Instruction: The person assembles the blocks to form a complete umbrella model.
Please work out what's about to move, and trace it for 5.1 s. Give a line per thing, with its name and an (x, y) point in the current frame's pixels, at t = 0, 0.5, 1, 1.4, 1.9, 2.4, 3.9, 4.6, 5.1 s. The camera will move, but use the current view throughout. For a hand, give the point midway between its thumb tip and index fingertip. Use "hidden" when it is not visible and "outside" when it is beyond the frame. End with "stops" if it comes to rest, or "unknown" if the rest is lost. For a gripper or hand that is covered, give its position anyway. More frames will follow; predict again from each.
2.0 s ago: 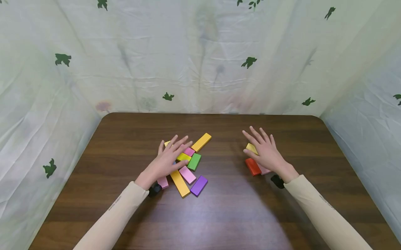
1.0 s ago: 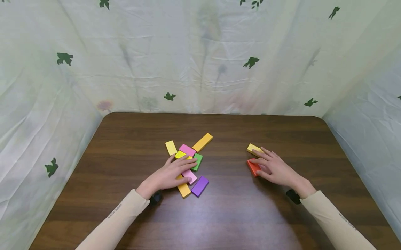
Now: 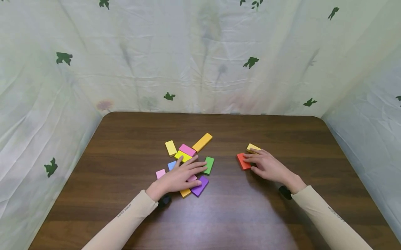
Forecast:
red block: (244, 161) (235, 155) (231, 155) (225, 154) stops
green block: (209, 165) (216, 168) (219, 170) (221, 170) (222, 171) stops
purple block: (200, 186) (200, 186) (200, 186) (200, 186) hidden hidden (209, 189) (219, 192) (224, 190)
left hand: (199, 175) (207, 179) (209, 182) unknown
right hand: (241, 164) (232, 161) (231, 161) (225, 161) (224, 161) (224, 162) (226, 166) stops

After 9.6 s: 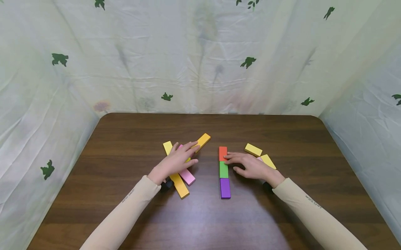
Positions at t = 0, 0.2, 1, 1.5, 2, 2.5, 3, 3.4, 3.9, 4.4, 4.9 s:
long orange-yellow block: (200, 142) (200, 142) (201, 142) (203, 142) (205, 141) (213, 139) (225, 140) (228, 142) (229, 142) (234, 144) (234, 144)
left hand: (193, 154) (194, 154) (193, 154) (195, 147) (195, 143) (203, 140) (214, 139) (216, 141) (210, 144) stops

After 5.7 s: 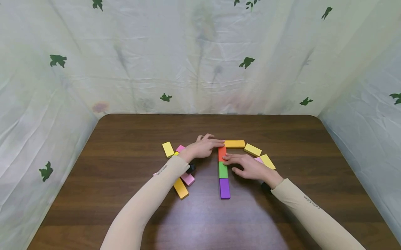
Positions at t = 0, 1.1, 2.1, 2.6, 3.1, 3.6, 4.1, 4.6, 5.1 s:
long orange-yellow block: (179, 187) (179, 187) (179, 187) (179, 186) (180, 187) (184, 186) (190, 168) (199, 150) (204, 143)
left hand: (212, 146) (198, 160) (175, 183) (174, 187) (176, 188) (180, 187) (187, 169) (197, 151) (202, 143)

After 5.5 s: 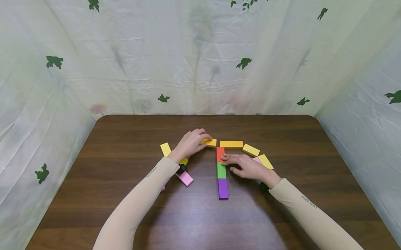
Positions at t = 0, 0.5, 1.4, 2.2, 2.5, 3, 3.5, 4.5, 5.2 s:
left hand: (204, 142) (207, 142) (209, 148) stops

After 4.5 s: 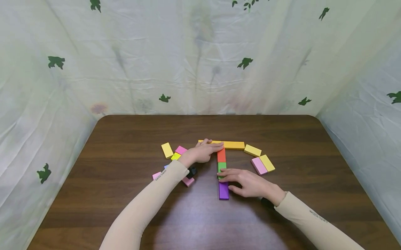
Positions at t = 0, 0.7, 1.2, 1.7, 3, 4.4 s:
right hand: (218, 184) (220, 193) (222, 189) (237, 167) (248, 155) (249, 154)

